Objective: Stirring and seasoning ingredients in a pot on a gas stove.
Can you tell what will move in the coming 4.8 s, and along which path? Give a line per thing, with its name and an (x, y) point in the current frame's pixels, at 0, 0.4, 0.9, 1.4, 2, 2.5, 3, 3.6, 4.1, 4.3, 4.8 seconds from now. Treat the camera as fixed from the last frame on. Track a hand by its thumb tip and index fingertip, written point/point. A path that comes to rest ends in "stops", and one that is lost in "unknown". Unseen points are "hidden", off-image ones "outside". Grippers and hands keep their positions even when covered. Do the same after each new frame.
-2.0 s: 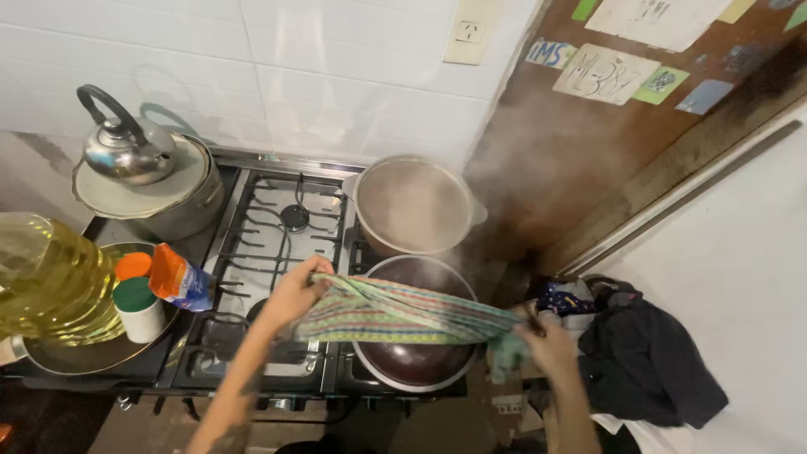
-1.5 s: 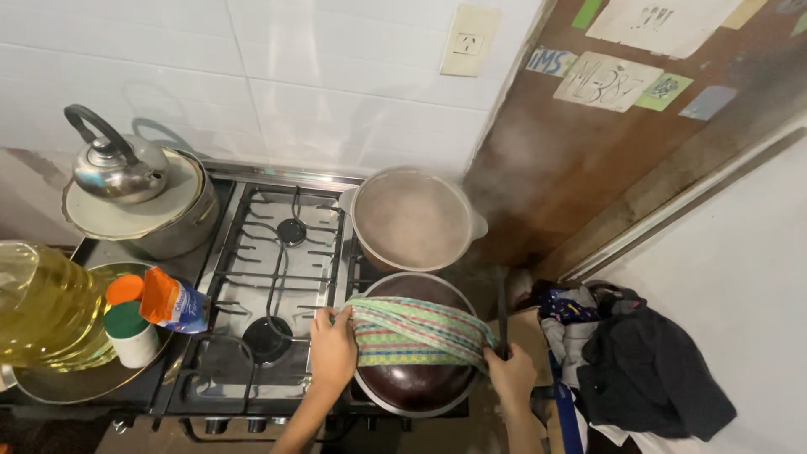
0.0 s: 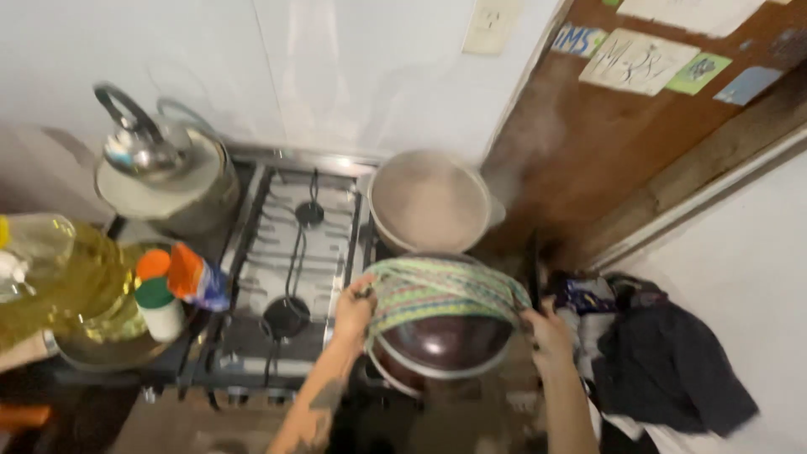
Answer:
striped kitchen towel: (444, 293) (438, 317) (450, 309) (454, 306) (457, 311) (445, 309) (384, 303) (406, 327) (337, 291) (335, 284) (332, 284)
domed pot lid, dark outside and silver inside: (441, 322) (442, 346) (459, 284) (464, 283) (473, 283) (469, 285) (463, 318) (351, 359) (298, 334) stops
black cooking spoon: (535, 271) hidden hidden hidden (582, 270) (581, 274) (583, 291) (469, 279) (341, 237) (338, 235) (312, 238)
left hand: (376, 296)/(375, 279) (371, 317)/(366, 297) (383, 299)/(374, 275) (385, 296)/(372, 274) (387, 291)/(382, 266) (376, 285)/(371, 259) (348, 308)/(351, 288) (268, 369)/(258, 364) (236, 397)/(233, 389) (262, 396)/(259, 398) (267, 400)/(266, 394)
right hand: (524, 315)/(524, 312) (527, 337)/(519, 333) (544, 322)/(557, 300) (544, 325)/(551, 305) (554, 324)/(556, 314) (544, 325)/(548, 310) (552, 339)/(546, 325) (453, 344)/(457, 333) (362, 284)/(356, 282) (358, 279)/(352, 278) (331, 268)/(326, 262)

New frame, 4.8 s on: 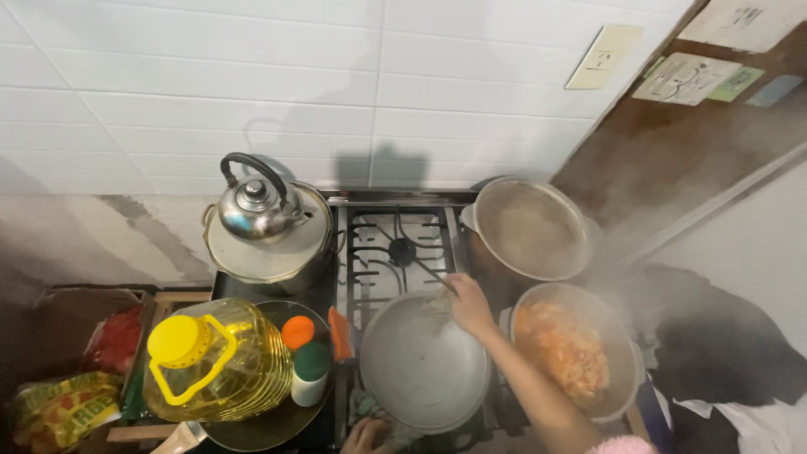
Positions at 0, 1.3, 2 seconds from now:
striped kitchen towel: (439, 309) (371, 424) (371, 424)
domed pot lid, dark outside and silver inside: (425, 362) (406, 347) (406, 347)
black cooking spoon: (426, 267) (570, 385) (564, 374)
right hand: (453, 295)/(444, 289) (596, 382)/(587, 366) (583, 367)/(584, 354)

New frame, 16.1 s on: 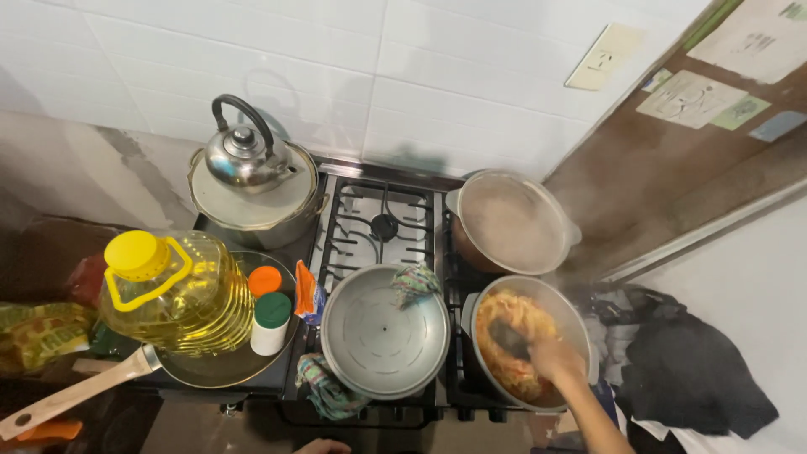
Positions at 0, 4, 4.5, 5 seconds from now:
black cooking spoon: (511, 339) (521, 369) (535, 382) (535, 382)
white seasoning jar: (269, 334) (269, 334) (269, 334) (279, 361)
green jar cap: (272, 309) (272, 309) (272, 309) (270, 346)
right hand: (531, 342)/(539, 340) (513, 367)/(515, 360) (281, 359)/(283, 328) (261, 370)/(274, 332)

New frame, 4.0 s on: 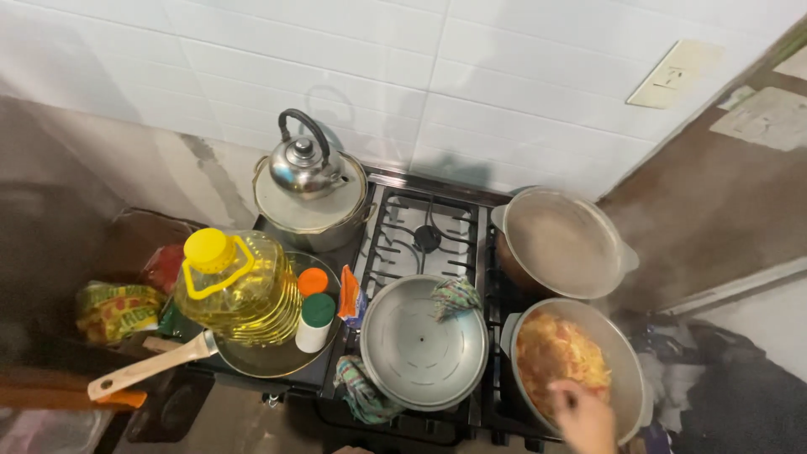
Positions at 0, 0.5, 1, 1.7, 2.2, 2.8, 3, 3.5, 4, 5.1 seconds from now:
black cooking spoon: (564, 393) (579, 410) (579, 410) (579, 410) (579, 410) (579, 410) (579, 410) (579, 410) (579, 410) hidden
white seasoning jar: (313, 332) (313, 332) (317, 356) (346, 409) (358, 421) (344, 388) (330, 368) (331, 364) (349, 373) (456, 364)
green jar cap: (318, 309) (318, 309) (312, 342) (358, 398) (376, 394) (419, 354) (413, 349) (413, 349) (413, 349) hidden
small metal spoon: hidden hidden hidden hidden hidden hidden hidden (349, 366) hidden (515, 363)
right hand: (554, 390)/(557, 383) (324, 358)/(328, 328) (306, 365)/(319, 331) (356, 420)/(358, 390) (377, 427)/(388, 419) (410, 360)/(414, 330) (370, 403)/(354, 380) (363, 377)/(360, 366) (380, 380)/(370, 370) (556, 373)/(550, 366)

